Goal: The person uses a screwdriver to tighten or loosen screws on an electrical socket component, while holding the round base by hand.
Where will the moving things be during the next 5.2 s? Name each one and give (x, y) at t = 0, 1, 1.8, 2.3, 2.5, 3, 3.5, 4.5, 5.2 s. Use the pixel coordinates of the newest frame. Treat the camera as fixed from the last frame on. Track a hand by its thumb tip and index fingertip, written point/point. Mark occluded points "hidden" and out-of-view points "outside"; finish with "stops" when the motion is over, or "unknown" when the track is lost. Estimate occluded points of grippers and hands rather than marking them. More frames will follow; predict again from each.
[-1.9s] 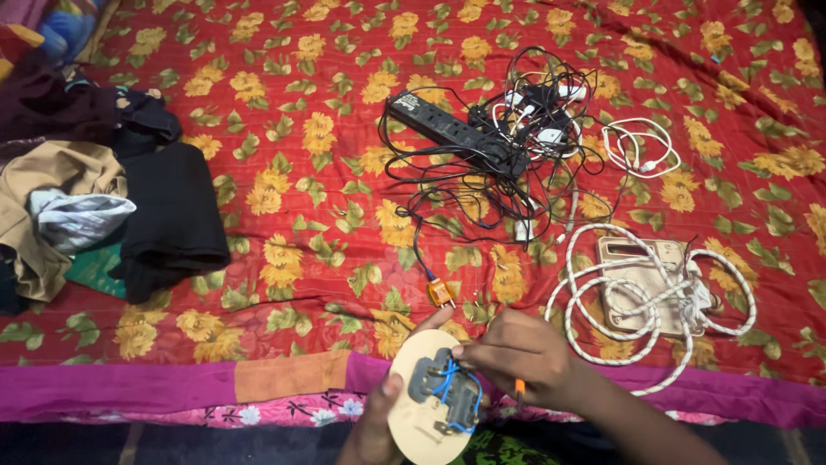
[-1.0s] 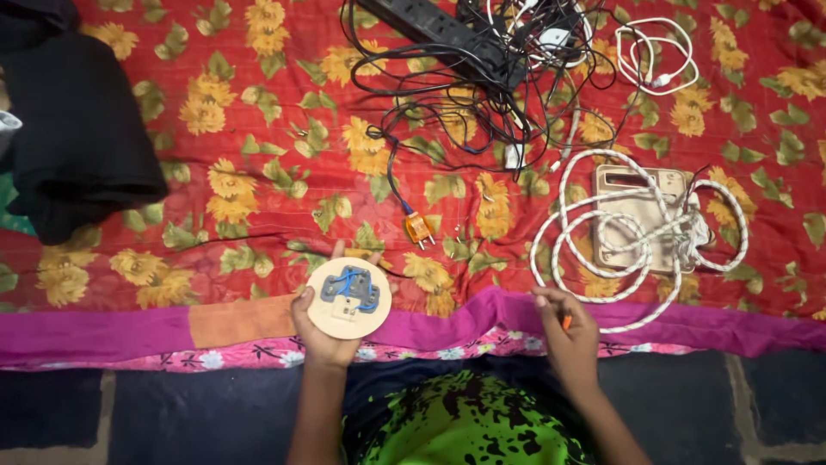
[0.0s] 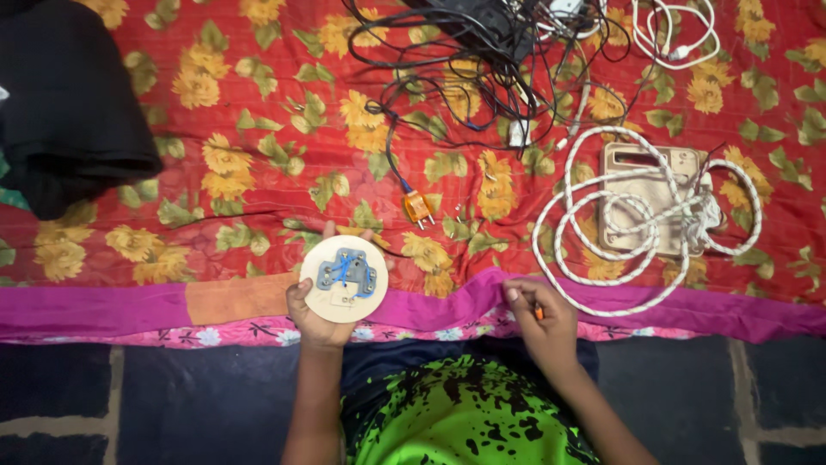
round cream socket base: (343, 278) (329, 279) (330, 280) (333, 281) (333, 282) (333, 283) (329, 285) (306, 292) (332, 280)
orange screwdriver with green cap: (538, 313) (522, 321) (528, 328) (525, 327) (526, 327) (523, 330) (527, 332) (468, 258) (254, 89)
left hand: (303, 281)/(334, 223) (282, 280)/(313, 228) (284, 279)/(314, 230) (286, 280)/(319, 233) (286, 280)/(320, 234) (286, 281)/(321, 235) (279, 278)/(321, 235) (255, 286)/(300, 245) (264, 274)/(301, 247)
right hand: (513, 293)/(509, 284) (513, 310)/(504, 292) (514, 309)/(513, 294) (514, 310)/(513, 296) (514, 310)/(514, 296) (512, 315)/(514, 301) (519, 323)/(518, 312) (460, 260)/(470, 252) (246, 99)/(245, 88)

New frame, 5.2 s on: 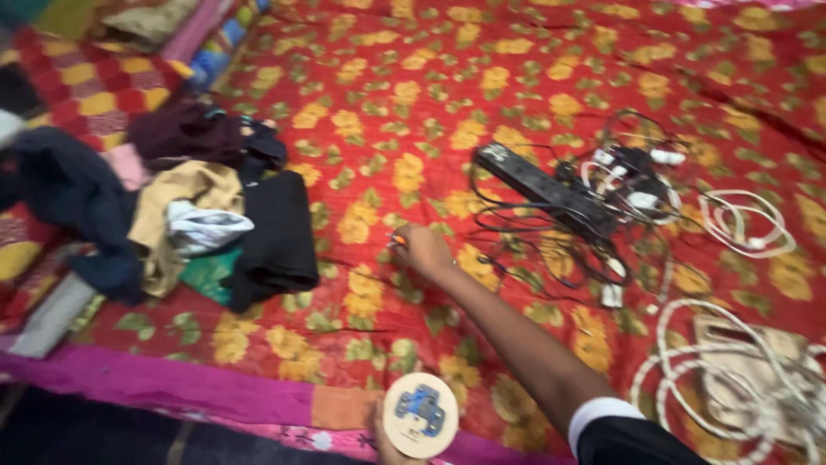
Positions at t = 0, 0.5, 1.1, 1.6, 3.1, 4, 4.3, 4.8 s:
round cream socket base: (421, 415) (430, 417) (469, 387) (549, 451) (531, 418) (526, 433) (512, 435) outside
orange screwdriver with green cap: (400, 240) (418, 219) (670, 440) outside (557, 458) (540, 450) (532, 444) (538, 463)
left hand: (364, 393)/(398, 374) (360, 379)/(406, 358) (416, 400)/(447, 325) outside/(511, 356) (476, 399)/(525, 337) (466, 433)/(509, 356) (455, 444)/(475, 364) outside/(479, 381)
right hand: (393, 247)/(394, 239) (400, 218)/(407, 215) (660, 427)/(651, 418) outside/(634, 461) outside/(555, 460) outside/(564, 449) (545, 460)/(560, 451) outside

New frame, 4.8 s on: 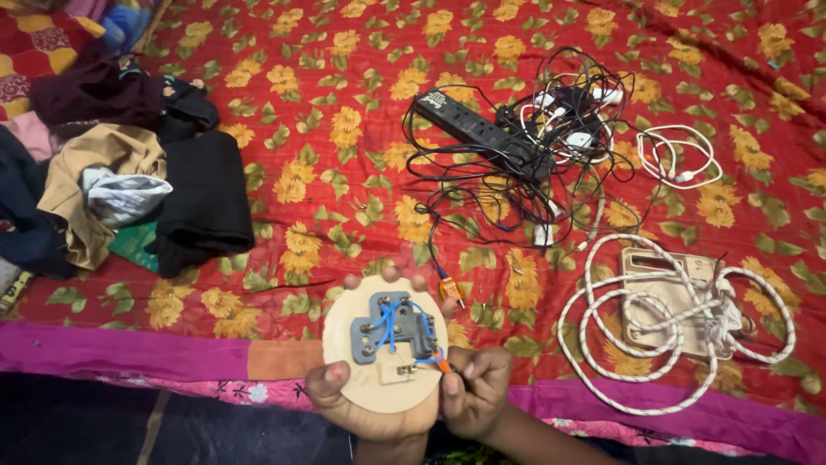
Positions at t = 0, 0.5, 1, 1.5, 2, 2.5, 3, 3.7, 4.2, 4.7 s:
round cream socket base: (386, 342) (379, 351) (392, 351) (414, 367) (402, 353) (406, 361) (390, 354) (404, 350) (411, 339) (403, 348)
orange screwdriver with green cap: (445, 367) (548, 398) (455, 414) (659, 317) (537, 404) (536, 381) (531, 387) (531, 393) (510, 325) (517, 347)
short blue wire: (430, 360) (430, 360) hidden hidden hidden (496, 400) (472, 376) (461, 367) (448, 350) (463, 357)
left hand: (333, 361)/(350, 278) (319, 389)/(343, 270) (327, 388)/(357, 272) (374, 394)/(400, 283) (347, 398)/(352, 279) (346, 396)/(365, 270) (337, 381)/(354, 261) (338, 360)/(380, 262) (357, 303)/(411, 270) (344, 331)/(387, 280)
right hand: (449, 376)/(468, 366) (493, 385)/(499, 371) (442, 399)/(427, 373) (556, 299)/(569, 292) (475, 392)/(487, 363) (473, 381)/(481, 383) (468, 384)/(479, 363) (480, 370)/(474, 365) (457, 358)/(460, 347) (473, 360)/(469, 342)

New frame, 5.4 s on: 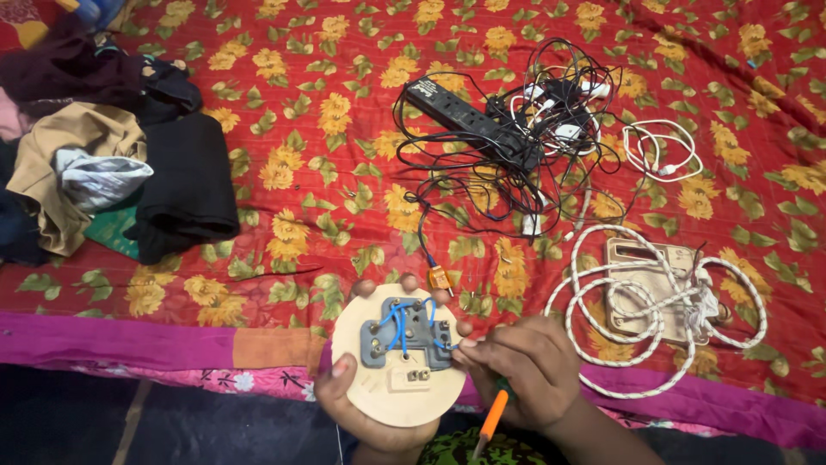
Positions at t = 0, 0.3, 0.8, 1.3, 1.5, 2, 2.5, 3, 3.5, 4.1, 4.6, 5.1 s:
round cream socket base: (399, 354) (408, 381) (395, 373) (406, 332) (403, 341) (401, 353) (402, 335) (401, 343) (406, 363) (404, 365) (406, 364) (420, 361)
orange screwdriver with green cap: (494, 413) (526, 368) (499, 382) (499, 306) (496, 311) (498, 281) (518, 335) (488, 328) (502, 340) (506, 353) (501, 349) (487, 405)
short blue wire: (452, 347) (450, 359) (425, 317) (440, 289) (439, 295) (444, 314) (449, 332) (437, 321) (448, 334) (446, 340) (436, 339) (449, 343)
left hand: (340, 359)/(371, 285) (386, 418)/(356, 327) (401, 417)/(363, 320) (380, 343)/(388, 265) (382, 352)/(389, 276) (402, 368)/(426, 300) (383, 352)/(406, 262) (380, 380)/(396, 276) (364, 395)/(404, 293) (367, 392)/(405, 290) (378, 398)/(406, 293) (412, 393)/(421, 286)
right hand: (457, 352)/(471, 344) (464, 366)/(467, 358) (456, 351)/(440, 342) (467, 295)/(456, 297) (457, 300)/(450, 302) (466, 273)/(458, 283) (480, 338)/(468, 328) (453, 332)/(451, 319) (478, 327)/(460, 315) (466, 342)/(459, 328) (452, 347)/(448, 333) (465, 351)/(452, 342)

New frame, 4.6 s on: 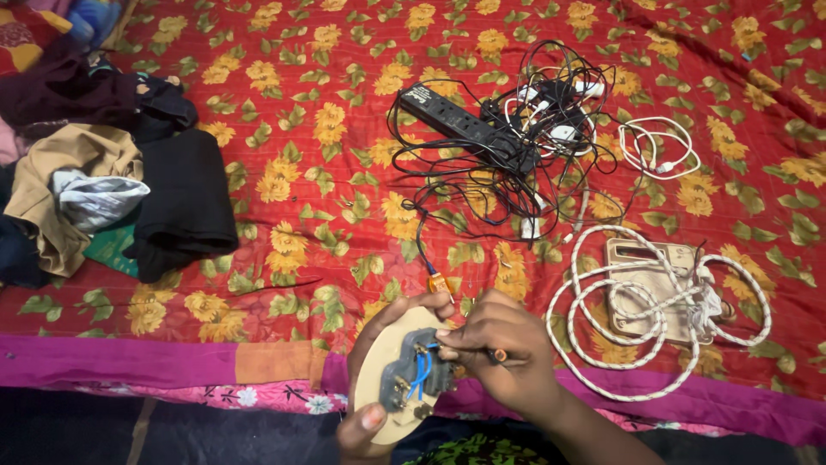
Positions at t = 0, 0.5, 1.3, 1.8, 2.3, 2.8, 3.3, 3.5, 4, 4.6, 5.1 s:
round cream socket base: (403, 373) (417, 370) (374, 384) (389, 378) (439, 372) (437, 377) (433, 380) (434, 394) (419, 389) (435, 390) (440, 397)
orange screwdriver with green cap: (498, 355) (485, 413) (493, 408) (558, 332) (563, 230) (493, 224) (482, 224) (491, 232) (518, 364) (522, 359) (533, 363)
short blue wire: (434, 346) (446, 351) (434, 358) (463, 351) (499, 312) (468, 305) (461, 306) (467, 320) (462, 360) (473, 362) (475, 369)
left hand: (375, 408)/(403, 301) (408, 402)/(417, 293) (384, 427)/(386, 328) (351, 410)/(389, 312) (393, 342)/(453, 297) (391, 349)/(448, 307) (392, 360)/(442, 312) (391, 378)/(444, 321) (393, 390)/(400, 324) (404, 437)/(412, 332) (407, 445)/(421, 343)
right hand: (449, 355)/(445, 340) (462, 358)/(448, 350) (468, 409)/(494, 393) (544, 355)/(519, 362) (556, 233)/(542, 270) (476, 223)/(475, 254) (462, 227)/(465, 254) (471, 237)/(468, 266) (481, 380)/(475, 358) (487, 369)/(478, 354) (497, 360)/(493, 362)

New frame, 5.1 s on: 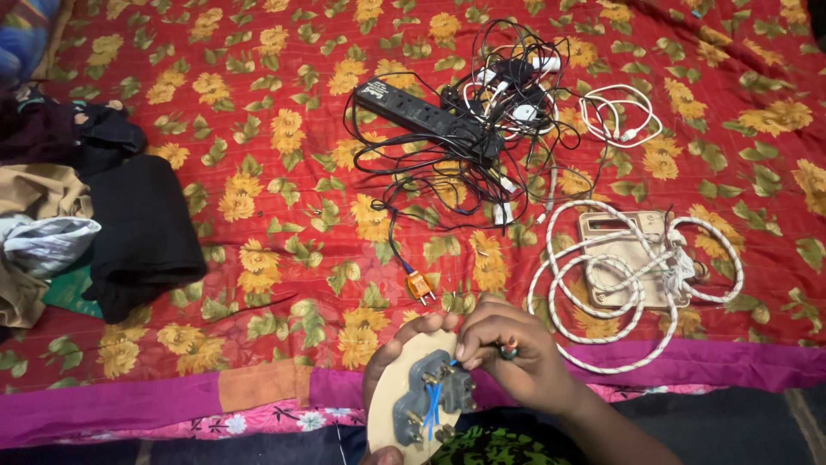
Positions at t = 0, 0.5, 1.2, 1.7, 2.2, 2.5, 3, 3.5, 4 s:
round cream socket base: (417, 398) (417, 395) (416, 382) (412, 377) (414, 375) (416, 373) (433, 384) (343, 358) (348, 363)
orange screwdriver with green cap: (508, 349) (514, 347) (501, 337) (510, 361) (467, 387) (475, 392) (566, 282) (407, 251) (517, 285)
short blue wire: (453, 363) (452, 367) (440, 356) (433, 348) (432, 355) (444, 380) (515, 267) (458, 259) (458, 259)
left hand: (388, 452)/(392, 346) (383, 447)/(392, 341) (375, 411)/(399, 310) (373, 400)/(392, 303) (400, 388)/(405, 297) (403, 373)/(414, 292) (422, 355)/(432, 321) (273, 366)/(322, 289) (286, 362)/(329, 308)
right hand: (474, 351)/(469, 354) (471, 361)/(469, 356) (450, 377)/(458, 335) (459, 365)/(451, 336) (444, 352)/(441, 337) (453, 354)/(450, 340) (495, 252)/(503, 252) (396, 265)/(402, 263) (505, 292)/(509, 294)

